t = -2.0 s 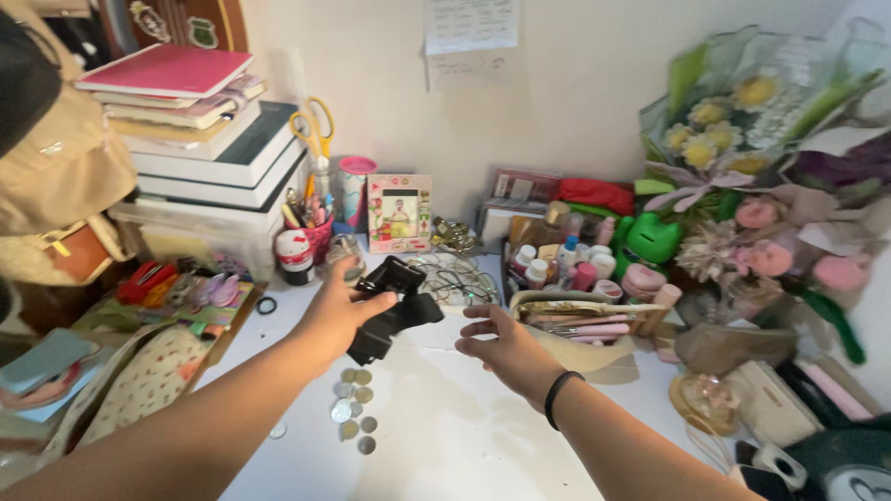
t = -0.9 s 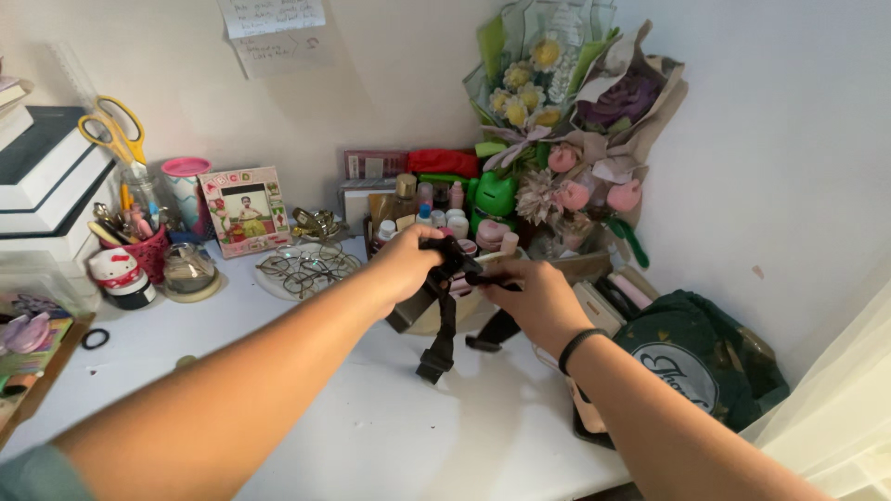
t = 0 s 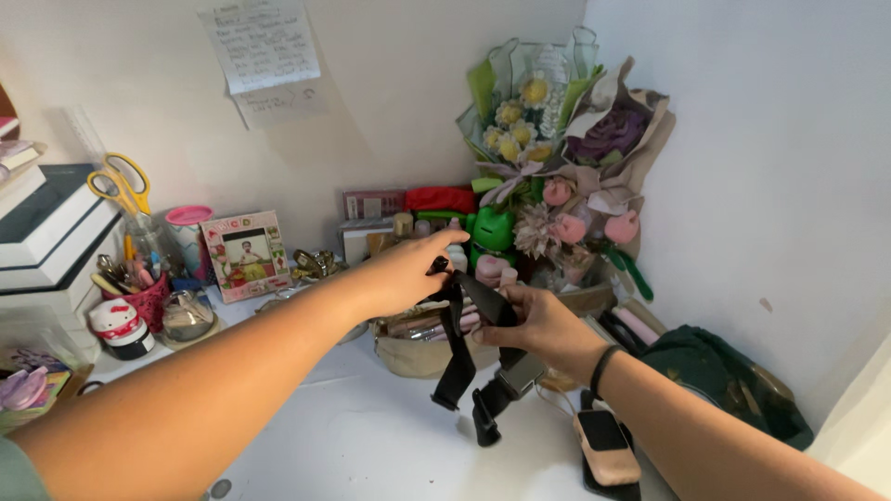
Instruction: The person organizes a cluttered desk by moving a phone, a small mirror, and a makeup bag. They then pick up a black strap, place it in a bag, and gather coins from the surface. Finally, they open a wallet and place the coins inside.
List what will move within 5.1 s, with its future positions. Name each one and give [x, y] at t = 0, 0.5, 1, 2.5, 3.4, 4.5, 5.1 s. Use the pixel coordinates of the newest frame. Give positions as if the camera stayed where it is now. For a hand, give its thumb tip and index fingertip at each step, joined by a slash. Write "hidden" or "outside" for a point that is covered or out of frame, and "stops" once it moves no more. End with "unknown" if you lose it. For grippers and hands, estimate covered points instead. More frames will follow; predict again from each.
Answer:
black strap with mount: [476, 327] [452, 290] [447, 290] [459, 245] [472, 253] [447, 243] [444, 274]
left hand: [444, 281]/[464, 238] [410, 252]/[428, 221] [425, 214]/[439, 189] [446, 270]/[429, 253] [496, 252]/[493, 256] [426, 268]/[430, 247] [403, 275]/[421, 244]
right hand: [479, 339]/[481, 320] [493, 295]/[488, 290] [474, 281]/[464, 286] [476, 182]/[483, 174] [494, 180]/[494, 164] [490, 203]/[477, 218] [483, 232]/[477, 258]

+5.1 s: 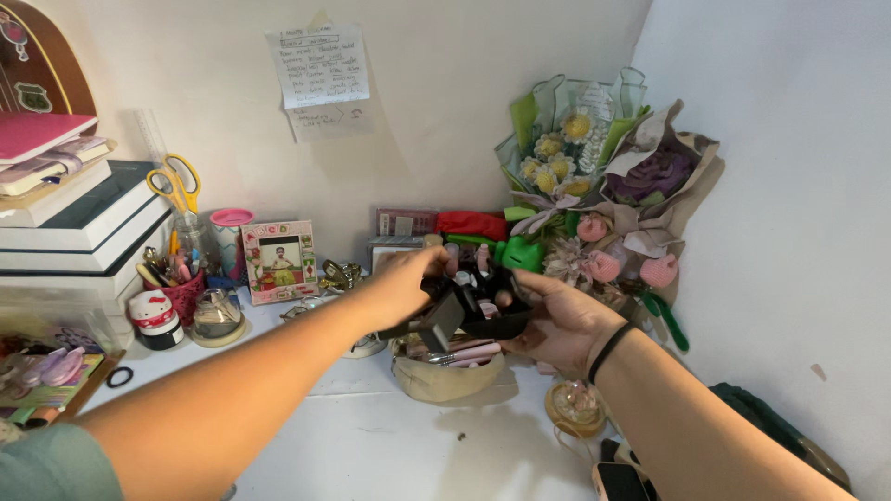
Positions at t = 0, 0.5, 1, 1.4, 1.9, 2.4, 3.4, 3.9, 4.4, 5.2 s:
black strap with mount: [471, 303] [470, 306] [480, 297] [502, 315] [584, 363] [672, 412] outside outside [829, 463] hidden
dark green printed bag: [780, 434] [780, 434] [780, 434] [780, 434] [780, 434] [780, 434] outside outside outside outside
left hand: [430, 300]/[451, 270] [461, 304]/[459, 278] [504, 306]/[472, 279] [490, 296]/[481, 299] [550, 371]/[540, 363] [646, 374]/[658, 393] outside outside outside outside/[750, 500]
right hand: [515, 266]/[506, 292] [496, 291]/[497, 290] [512, 311]/[499, 308] [515, 307]/[493, 317] [560, 362]/[586, 347] [648, 409]/[686, 394] outside outside [848, 438]/[828, 446] [743, 472]/[750, 465]

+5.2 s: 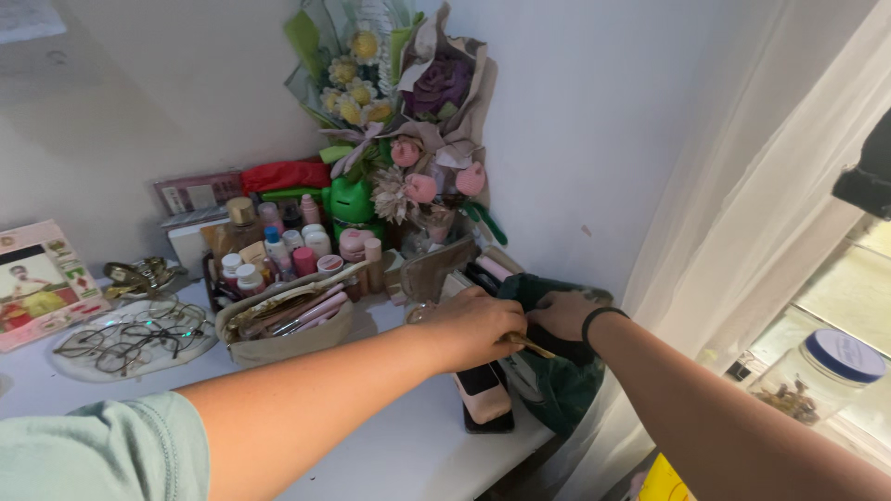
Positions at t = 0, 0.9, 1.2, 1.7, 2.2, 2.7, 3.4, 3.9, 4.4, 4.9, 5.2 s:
dark green printed bag: [554, 359] hidden hidden hidden hidden hidden [536, 332] stops
black hair tie: outside outside outside outside outside outside [128, 382] hidden hidden hidden hidden
left hand: [519, 350]/[519, 341] [35, 469]/[52, 427] outside outside outside outside [85, 389]/[87, 377] [198, 320]/[200, 317] [194, 286]/[194, 282] [161, 306]/[173, 283] [116, 381]/[128, 367]
right hand: [530, 319]/[537, 311] [163, 357]/[149, 310] [18, 437]/[4, 384] outside outside [30, 428]/[27, 388] [104, 393]/[121, 367] [228, 322]/[228, 317] [266, 290]/[267, 291] [312, 313]/[312, 314] [317, 346]/[315, 340]

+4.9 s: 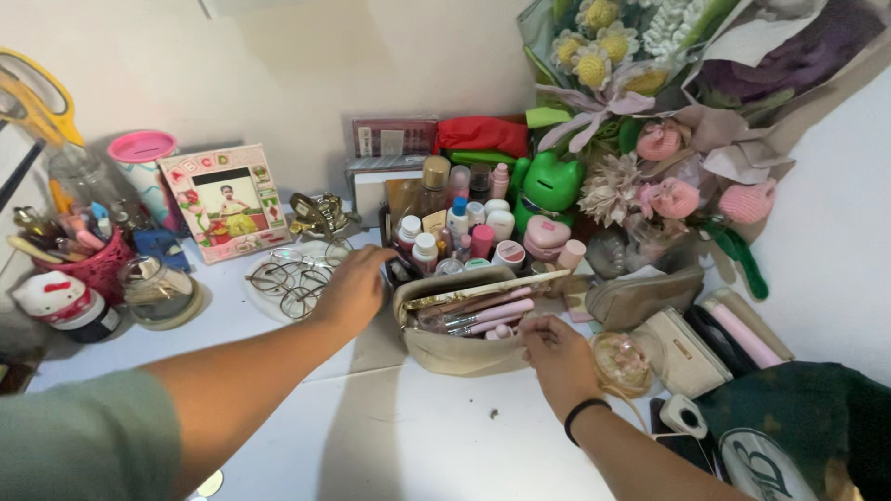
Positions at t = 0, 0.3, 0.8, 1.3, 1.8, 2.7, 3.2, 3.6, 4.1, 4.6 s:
small pink clip: outside outside outside outside outside outside outside outside [413, 496] [461, 382]
left hand: [375, 278]/[391, 255] [324, 350]/[335, 336] [400, 471]/[393, 404] [308, 438]/[282, 393] [427, 477]/[433, 429] [414, 493]/[418, 446] outside outside outside/[407, 480] [439, 420]/[439, 383]
right hand: [525, 333]/[522, 331] [523, 374]/[520, 363] [487, 445]/[492, 386] [463, 495]/[466, 415] outside/[507, 440] outside/[507, 459] outside/[441, 495] outside outside [466, 397]/[469, 399]

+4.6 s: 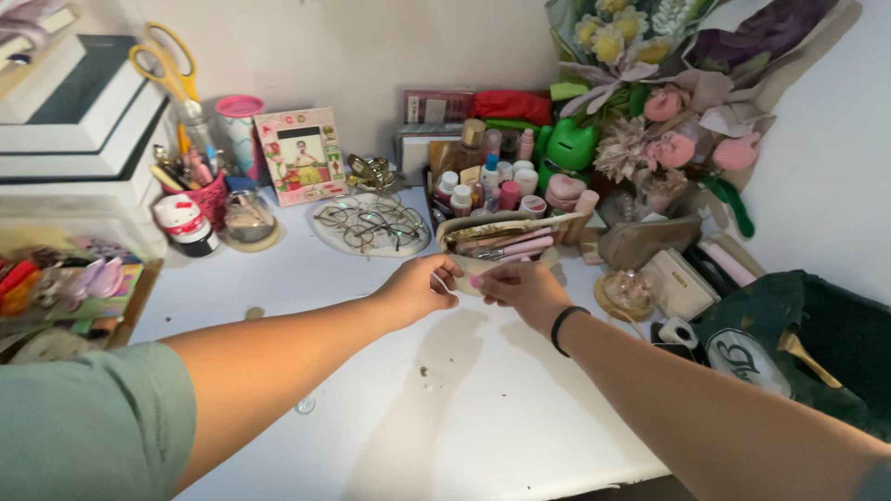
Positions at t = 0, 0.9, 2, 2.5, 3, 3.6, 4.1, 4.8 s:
small pink clip: [476, 281] [484, 258] hidden [488, 251] stops
gold coin: [289, 333] [289, 333] [289, 333] [289, 333] [289, 333] [285, 323] [282, 314] hidden
gold coin: [274, 334] [274, 334] [274, 334] [274, 334] [274, 334] hidden hidden [281, 281]
left hand: [458, 304]/[459, 278] [475, 263]/[470, 259] [380, 296]/[372, 273] [371, 349]/[356, 317] [240, 360]/[234, 349] [280, 327]/[250, 327] [279, 319]/[276, 315] [299, 278]/[298, 280]
right hand: [480, 282]/[482, 290] [494, 256]/[493, 250] [489, 259]/[486, 250] [437, 317]/[432, 308] [345, 346]/[344, 338] [309, 347]/[328, 333] [318, 334]/[323, 326] [328, 292]/[329, 291]

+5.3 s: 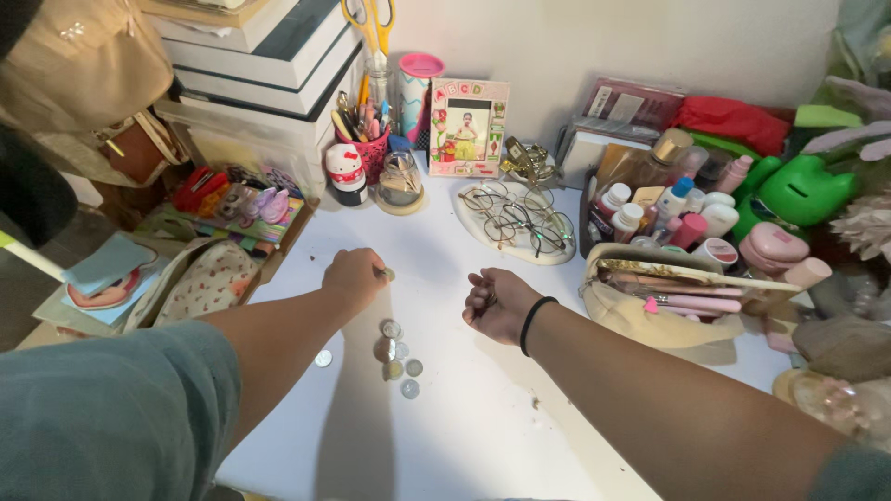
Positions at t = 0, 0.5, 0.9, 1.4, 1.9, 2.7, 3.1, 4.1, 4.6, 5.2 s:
gold coin: [387, 274] [444, 292] hidden hidden hidden hidden hidden hidden hidden hidden
silver coin: [390, 328] [390, 328] [390, 328] [418, 306] [461, 320] hidden hidden hidden hidden hidden
silver coin: [384, 349] [384, 349] [384, 349] [384, 349] [384, 349] [384, 349] [384, 349] [413, 321] hidden hidden
left hand: [386, 281]/[379, 272] [429, 282]/[428, 275] [389, 328]/[383, 312] [414, 320]/[403, 317] [447, 333]/[443, 321] [403, 337]/[395, 327] [443, 328]/[444, 321] [412, 342]/[407, 332] [392, 370]/[390, 358] [405, 381]/[396, 367]
right hand: [480, 275]/[474, 281] [443, 276]/[435, 279] [447, 298]/[439, 297] [460, 320]/[444, 314] [466, 310]/[461, 309] [473, 319]/[458, 311] [456, 309]/[448, 312] [444, 337]/[429, 340] [450, 324]/[449, 332] [455, 338]/[447, 344]

